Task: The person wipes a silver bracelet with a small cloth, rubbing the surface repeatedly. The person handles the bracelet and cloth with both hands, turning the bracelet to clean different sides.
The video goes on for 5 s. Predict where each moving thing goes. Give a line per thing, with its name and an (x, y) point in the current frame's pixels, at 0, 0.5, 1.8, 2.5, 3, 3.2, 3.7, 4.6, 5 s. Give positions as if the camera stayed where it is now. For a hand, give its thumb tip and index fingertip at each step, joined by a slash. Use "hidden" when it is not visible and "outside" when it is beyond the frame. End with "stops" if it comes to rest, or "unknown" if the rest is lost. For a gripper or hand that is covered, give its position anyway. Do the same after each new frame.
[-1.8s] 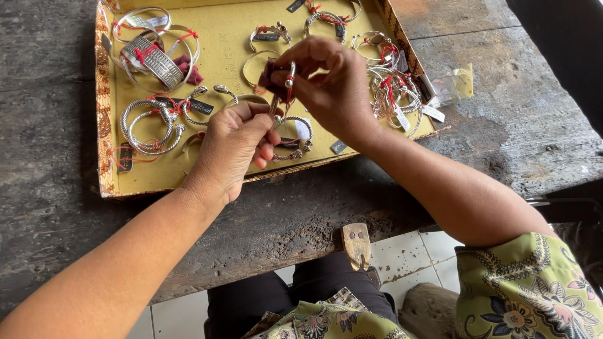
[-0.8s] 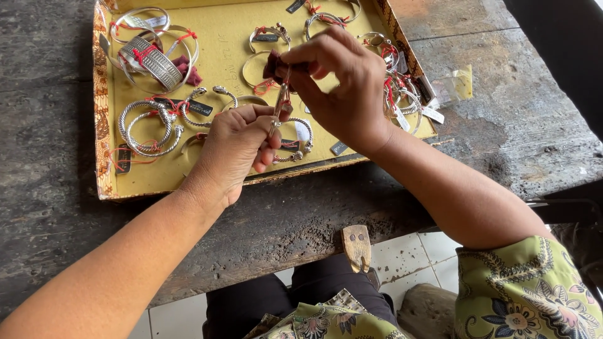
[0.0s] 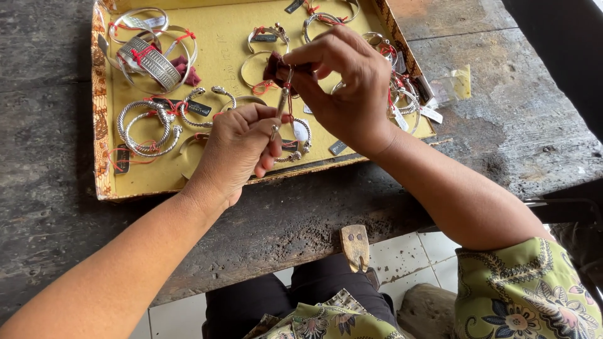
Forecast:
silver cuff bracelet with red string: (283, 100) (286, 111) (290, 102) (290, 120) (272, 109) (274, 113) (281, 100) (292, 94) (303, 100)
small maroon polishing cloth: (278, 69) (265, 92) (265, 96) (266, 93) (265, 84) (265, 82) (274, 71) (331, 26) (270, 102)
left hand: (280, 122)/(289, 121) (284, 117)/(284, 117) (279, 116)/(285, 108) (282, 122)/(282, 112) (279, 118)/(286, 120) (284, 125)/(292, 129) (285, 124)/(292, 123) (280, 111)/(271, 109) (288, 117)/(284, 112)
right hand: (287, 61)/(289, 65) (271, 93)/(276, 95) (264, 98)/(288, 95) (278, 84)/(276, 84) (277, 84)/(276, 73) (274, 87)/(273, 76) (285, 69)/(284, 63) (336, 11)/(324, 14) (282, 102)/(276, 94)

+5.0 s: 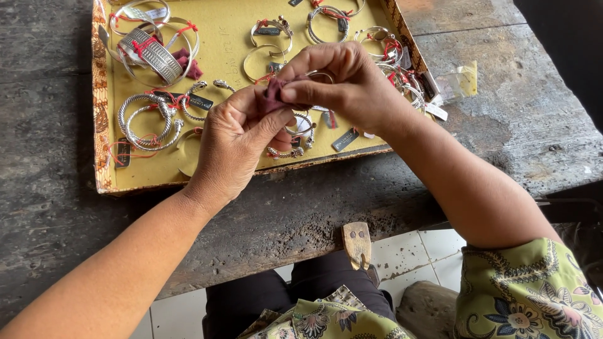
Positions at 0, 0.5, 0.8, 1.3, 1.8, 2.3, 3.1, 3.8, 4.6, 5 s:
silver cuff bracelet with red string: (306, 94) (285, 99) (284, 104) (285, 98) (276, 110) (277, 109) (283, 112) (294, 101) (278, 85) (288, 101)
small maroon polishing cloth: (273, 95) (280, 73) (271, 87) (274, 71) (262, 102) (260, 100) (265, 109) (285, 79) (277, 57) (282, 82)
left hand: (291, 111)/(287, 106) (291, 112)/(289, 108) (290, 113)/(282, 112) (295, 118)/(287, 117) (284, 108)/(276, 116) (288, 111)/(284, 111) (293, 119)/(279, 120) (301, 122)/(285, 126) (281, 103)/(279, 120) (296, 119)/(288, 134)
right hand: (286, 96)/(279, 87) (282, 74)/(281, 70) (268, 93)/(274, 89) (275, 71)/(276, 74) (264, 105)/(268, 106) (265, 97)/(263, 98) (268, 101)/(264, 104) (285, 74)/(286, 78) (290, 74)/(276, 41) (279, 80)/(275, 64)

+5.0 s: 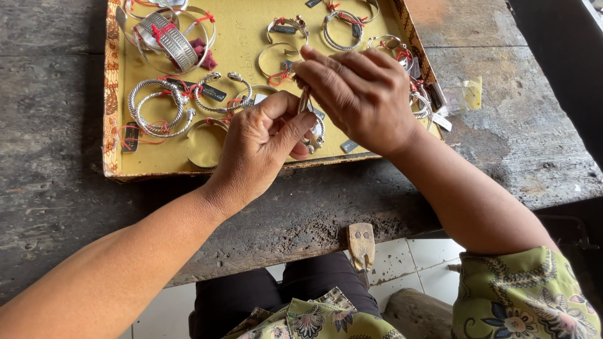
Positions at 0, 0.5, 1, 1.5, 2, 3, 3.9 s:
silver cuff bracelet with red string: (305, 100) (306, 108) (314, 99) (311, 104) (301, 106) (300, 103) (327, 94)
small maroon polishing cloth: (301, 80) (305, 80) (308, 81) (309, 79) hidden hidden (317, 86)
left hand: (312, 118)/(302, 133) (319, 117)/(307, 139) (322, 125)/(310, 139) (317, 127)/(302, 141) (309, 115)/(298, 138) (302, 104)/(311, 124) (314, 125)/(319, 136)
right hand: (298, 78)/(297, 62) (302, 87)/(293, 82) (310, 78)/(302, 77) (308, 73)/(300, 72) (295, 87)/(288, 83) (293, 88)/(293, 78) (307, 81)/(294, 82)

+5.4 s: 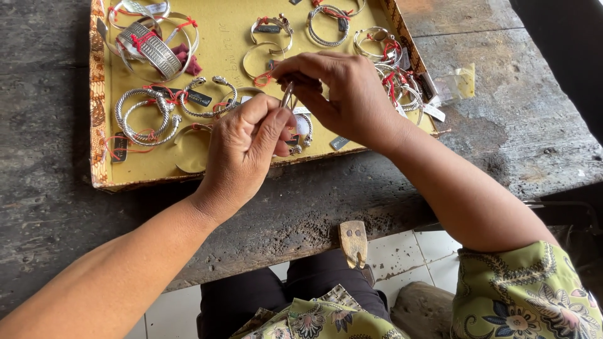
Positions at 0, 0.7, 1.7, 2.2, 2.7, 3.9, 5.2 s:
small maroon polishing cloth: (293, 81) (303, 70) (318, 88) (307, 96) (299, 31) (299, 71) (278, 75)
left hand: (284, 109)/(288, 131) (283, 104)/(292, 123) (253, 86)/(268, 100) (275, 101)/(277, 118) (268, 94)/(277, 110) (286, 120)/(287, 102) (277, 116)/(281, 116)
right hand: (288, 80)/(275, 73) (307, 73)/(282, 64) (331, 67)/(286, 86) (307, 101)/(282, 96) (316, 42)/(296, 36) (294, 68)/(271, 63) (270, 69)/(263, 69)

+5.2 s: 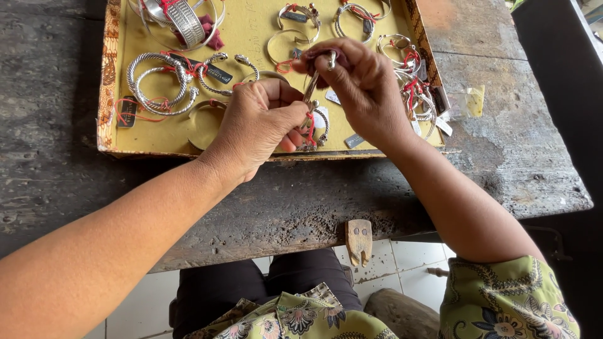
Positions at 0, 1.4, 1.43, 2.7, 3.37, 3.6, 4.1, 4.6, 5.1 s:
silver cuff bracelet with red string: (316, 83) (313, 78) (313, 77) (302, 98) (299, 100) (301, 101) (295, 97) (300, 104) (316, 71)
small maroon polishing cloth: (322, 66) (302, 80) (302, 78) (308, 89) (314, 68) (316, 74) (310, 79) (324, 69) (338, 59)
left hand: (305, 108)/(308, 109) (305, 103)/(300, 111) (304, 101)/(301, 112) (309, 105)/(302, 113) (310, 106)/(305, 115) (312, 109)/(307, 117) (304, 102)/(306, 109) (313, 112)/(307, 125) (312, 88)/(312, 86)
right hand: (318, 59)/(305, 58) (297, 79)/(292, 84) (299, 77)/(292, 78) (310, 74)/(292, 81) (316, 67)/(304, 59) (317, 70)/(307, 63) (298, 82)/(297, 87) (310, 69)/(300, 60) (330, 55)/(334, 61)

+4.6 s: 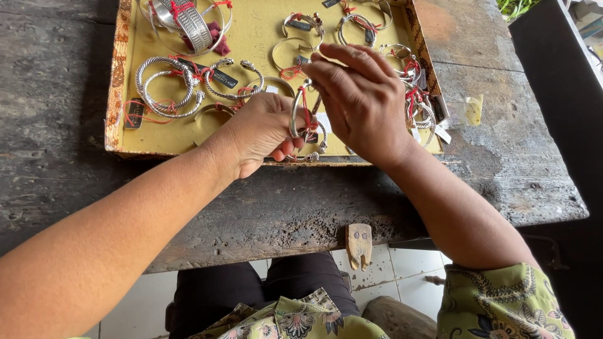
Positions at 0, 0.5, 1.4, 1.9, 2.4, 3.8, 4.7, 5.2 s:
silver cuff bracelet with red string: (303, 109) (321, 78) (326, 100) (309, 99) (319, 101) (319, 102) (318, 99) (320, 94)
small maroon polishing cloth: (329, 76) (342, 67) (306, 92) (324, 67) (307, 90) (313, 83) (322, 78) (310, 96)
left hand: (316, 117)/(310, 130) (317, 94)/(317, 92) (299, 95)/(321, 68) (305, 110)/(320, 102) (306, 108)/(320, 68) (311, 110)/(326, 96) (317, 111)/(325, 117) (304, 115)/(329, 105)
right hand: (315, 76)/(306, 67) (335, 63)/(338, 68) (302, 94)/(309, 89) (319, 67)/(338, 66) (298, 92)/(318, 87) (307, 73)/(331, 78) (319, 65)/(334, 69) (311, 78)/(319, 77)

